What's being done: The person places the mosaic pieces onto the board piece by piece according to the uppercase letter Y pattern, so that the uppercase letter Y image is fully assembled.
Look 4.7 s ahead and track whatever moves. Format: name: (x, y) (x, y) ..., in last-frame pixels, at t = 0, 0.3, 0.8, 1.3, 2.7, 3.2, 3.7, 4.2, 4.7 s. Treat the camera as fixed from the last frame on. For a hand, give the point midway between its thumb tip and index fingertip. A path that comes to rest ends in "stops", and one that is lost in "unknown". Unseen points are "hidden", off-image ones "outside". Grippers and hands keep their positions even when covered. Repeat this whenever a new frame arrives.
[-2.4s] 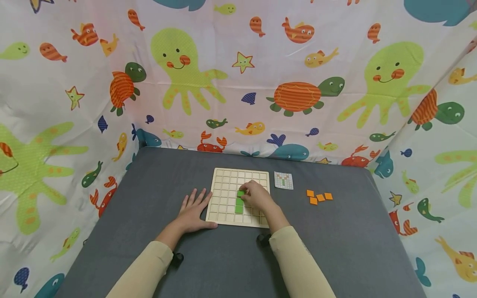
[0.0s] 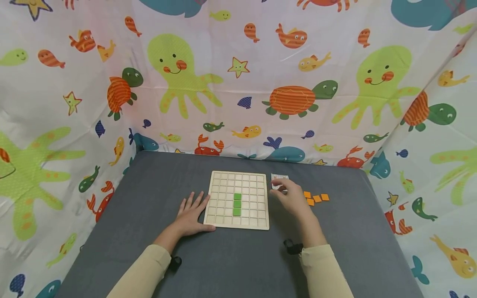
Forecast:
right hand: (272, 186) (284, 187) (296, 191) (308, 193) (328, 196) (325, 197) (325, 198) (327, 196) (322, 195)

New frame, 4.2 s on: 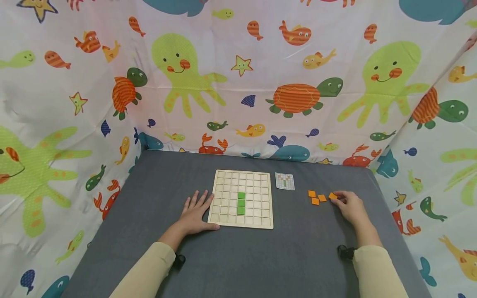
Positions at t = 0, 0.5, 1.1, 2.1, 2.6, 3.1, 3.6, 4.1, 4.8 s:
orange square mosaic tile: (333, 196) (328, 194) (312, 188) (283, 185) (269, 182) (257, 180) (248, 179) (240, 178) (230, 178)
right hand: (332, 196) (327, 194) (312, 189) (284, 185) (270, 182) (257, 180) (249, 178) (241, 178) (231, 177)

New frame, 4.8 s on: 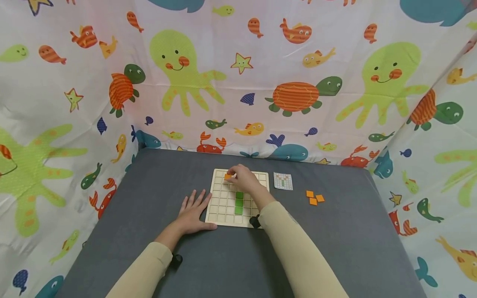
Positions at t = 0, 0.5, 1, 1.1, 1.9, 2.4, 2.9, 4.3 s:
right hand: (229, 177) (227, 179) (227, 180) (227, 180) (231, 170) (243, 172) (255, 176) (309, 189)

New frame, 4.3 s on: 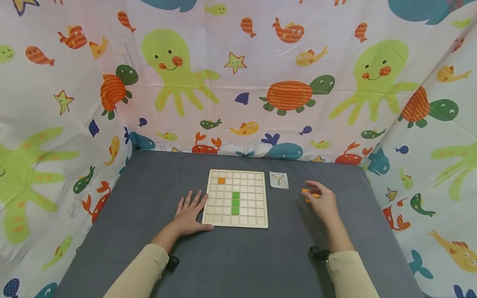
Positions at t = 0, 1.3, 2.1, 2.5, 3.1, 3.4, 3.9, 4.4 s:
orange square mosaic tile: (315, 195) (315, 197) (316, 191) (305, 185) (285, 181) (277, 181) (263, 180) (251, 180)
right hand: (304, 186) (315, 195) (315, 191) (305, 184) (286, 181) (277, 180) (265, 180) (252, 180)

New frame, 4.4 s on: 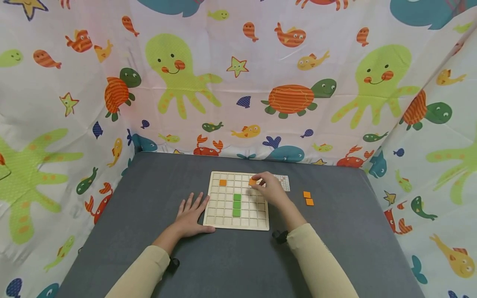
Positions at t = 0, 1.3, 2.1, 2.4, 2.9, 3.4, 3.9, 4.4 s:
orange square mosaic tile: (253, 182) (231, 187) stops
right hand: (253, 182) (231, 187) (230, 190) (234, 184) (247, 181) (262, 180) (282, 182) (299, 187)

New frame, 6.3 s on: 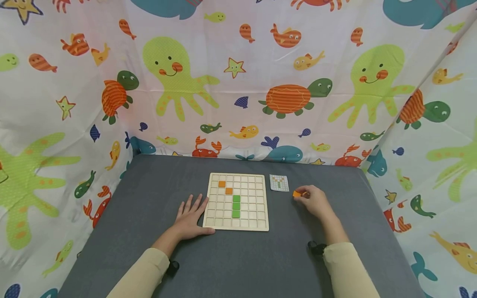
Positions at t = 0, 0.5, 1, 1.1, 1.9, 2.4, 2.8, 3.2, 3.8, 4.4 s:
orange square mosaic tile: (297, 195) (277, 192) (264, 191) (261, 191) (244, 190) stops
right hand: (296, 195) (276, 191) (263, 191) (260, 190) (244, 190) (243, 191) (243, 190) (246, 186) (263, 182) (284, 185)

